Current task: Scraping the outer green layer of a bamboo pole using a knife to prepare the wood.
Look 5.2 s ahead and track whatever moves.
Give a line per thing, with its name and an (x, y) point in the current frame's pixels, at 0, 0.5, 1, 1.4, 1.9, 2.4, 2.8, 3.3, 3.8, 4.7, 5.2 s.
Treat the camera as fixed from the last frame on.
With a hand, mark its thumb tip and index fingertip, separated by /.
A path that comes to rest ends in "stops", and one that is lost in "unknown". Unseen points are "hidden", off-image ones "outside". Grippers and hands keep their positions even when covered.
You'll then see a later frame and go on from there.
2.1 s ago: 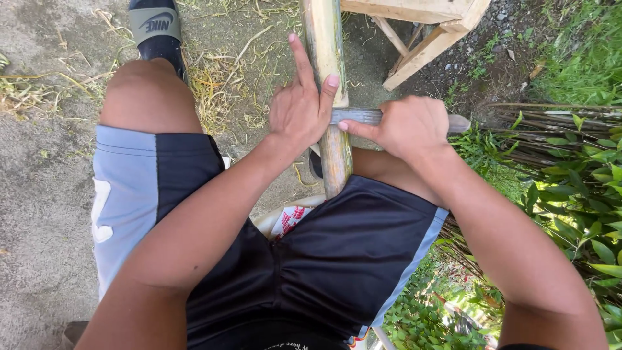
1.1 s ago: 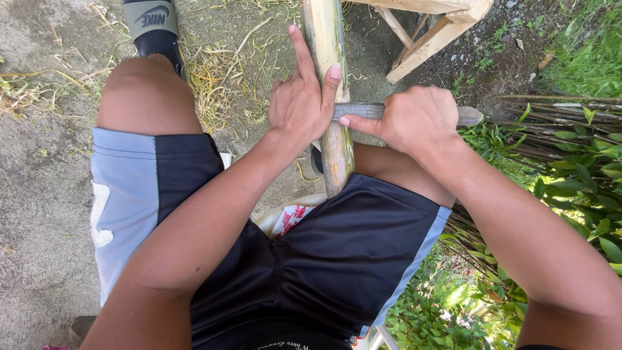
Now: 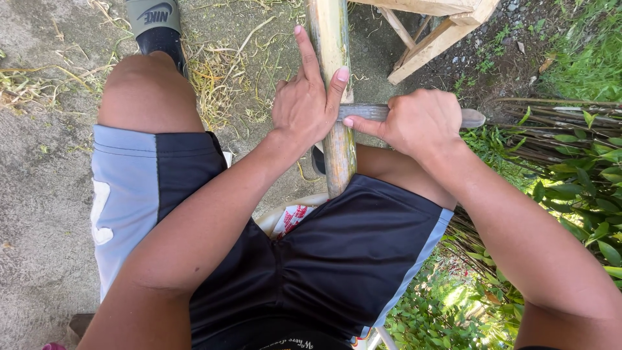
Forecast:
long steel knife with dark handle: (386, 113) (386, 113) (387, 108) (383, 110) (380, 116) (427, 93) (424, 90) (390, 85) (374, 142) (374, 136) (370, 132)
left hand: (343, 72)/(292, 32) (342, 73)/(292, 32) (332, 68)/(288, 33) (329, 69)/(290, 31) (337, 59)/(303, 13) (327, 50)/(291, 10) (331, 83)/(303, 44) (284, 21)/(279, 16) (340, 85)/(315, 48) (340, 81)/(307, 38) (340, 82)/(311, 31)
right hand: (348, 129)/(402, 127) (347, 127)/(404, 129) (344, 120)/(409, 122) (341, 124)/(403, 125) (341, 119)/(390, 122) (401, 111)/(416, 132) (417, 102)/(420, 123) (380, 102)/(398, 124) (346, 151)/(389, 153) (341, 147)/(386, 150) (340, 143)/(383, 143)

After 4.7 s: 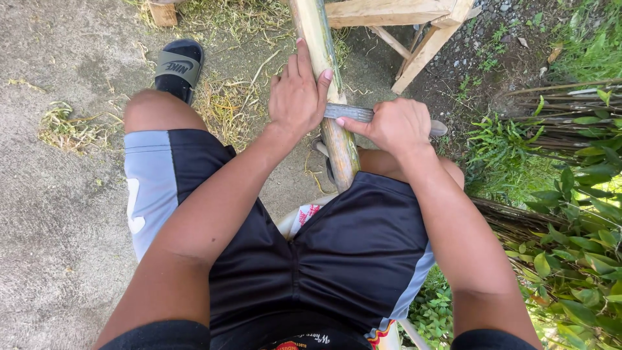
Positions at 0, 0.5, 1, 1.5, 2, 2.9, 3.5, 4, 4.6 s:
long steel knife with dark handle: (367, 115) (364, 112) (366, 107) (361, 111) (361, 111) (366, 90) (379, 88) (393, 96) (379, 101)
left hand: (329, 70)/(297, 41) (329, 71)/(298, 33) (324, 66)/(305, 32) (329, 82)/(318, 61) (331, 80)/(313, 63) (310, 105)/(306, 69) (316, 106)/(309, 68) (315, 78)/(301, 48) (316, 74)/(304, 74)
right hand: (338, 127)/(381, 127) (337, 125)/(379, 123) (346, 119)/(386, 119) (340, 123)/(379, 123) (344, 131)/(380, 125) (373, 100)/(401, 59) (439, 49)/(424, 58) (462, 55)/(444, 85) (449, 57)/(430, 86)

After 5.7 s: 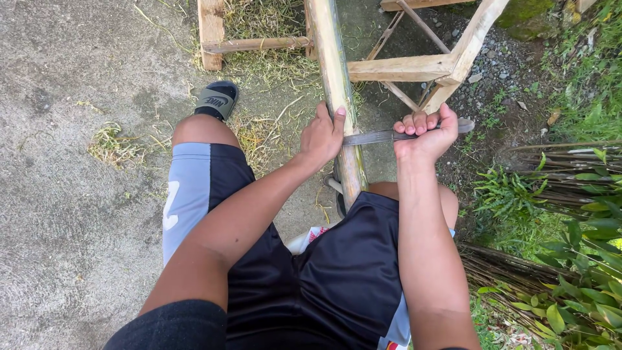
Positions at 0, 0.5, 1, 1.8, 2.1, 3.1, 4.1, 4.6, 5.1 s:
long steel knife with dark handle: (391, 135) (389, 136) (387, 133) (385, 134) (385, 133) (383, 129) (379, 125) (386, 138) (381, 127)
left hand: (340, 109)/(324, 105) (335, 108)/(327, 110) (335, 109)/(326, 111) (332, 110)/(326, 107) (334, 108)/(328, 106) (334, 100)/(330, 107) (327, 96)/(323, 105) (336, 102)/(322, 109) (329, 96)/(321, 106)
right hand: (449, 106)/(435, 128) (440, 108)/(433, 127) (437, 105)/(431, 123) (438, 106)/(426, 127) (438, 109)/(428, 131) (436, 114)/(424, 133) (432, 102)/(423, 123) (444, 118)/(434, 138) (435, 108)/(424, 128)

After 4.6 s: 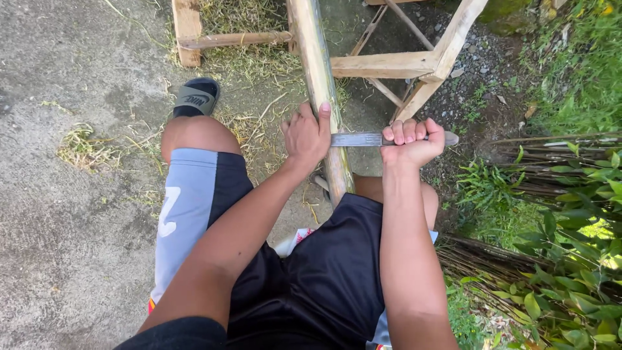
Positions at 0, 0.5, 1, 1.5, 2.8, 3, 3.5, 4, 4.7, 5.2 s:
long steel knife with dark handle: (376, 140) (370, 129) (370, 141) (368, 140) (415, 144) (443, 139) (461, 159) (403, 140) (392, 141) (390, 138)
left hand: (325, 105)/(310, 112) (317, 99)/(310, 108) (311, 114)/(314, 120) (312, 114)/(313, 119) (281, 118)/(297, 119) (326, 150)/(326, 135) (361, 148)/(339, 140) (350, 219)/(329, 196) (332, 106)/(313, 97) (333, 107)/(306, 99)
right hand: (432, 119)/(423, 140) (423, 110)/(413, 130) (420, 116)/(411, 137) (418, 116)/(408, 137) (482, 135)/(464, 156) (513, 153)/(494, 165) (551, 157)/(525, 180) (469, 111)/(458, 133) (448, 117)/(438, 135) (443, 114)/(434, 131)

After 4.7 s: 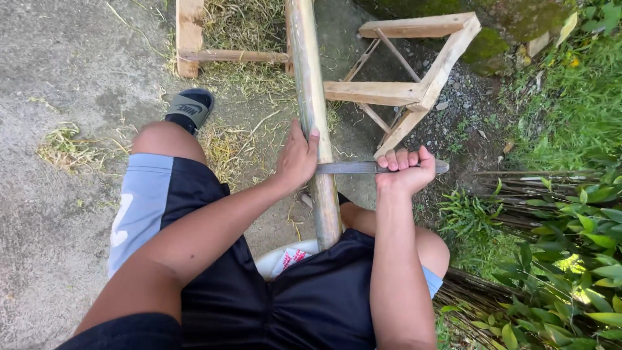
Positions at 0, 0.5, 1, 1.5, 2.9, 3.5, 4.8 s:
long steel knife with dark handle: (371, 167) (370, 164) (367, 166) (367, 165) (361, 163) (362, 162) (354, 163)
left hand: (314, 130)/(297, 119) (315, 131)/(290, 120) (315, 132)/(291, 121) (312, 131)/(295, 126) (304, 134)/(295, 126) (304, 134)/(295, 128) (310, 134)/(297, 132)
right hand: (425, 148)/(415, 165) (421, 145)/(412, 161) (417, 146)/(409, 163) (416, 145)/(410, 161) (416, 141)/(408, 159) (416, 141)/(407, 159) (405, 139)/(398, 156)

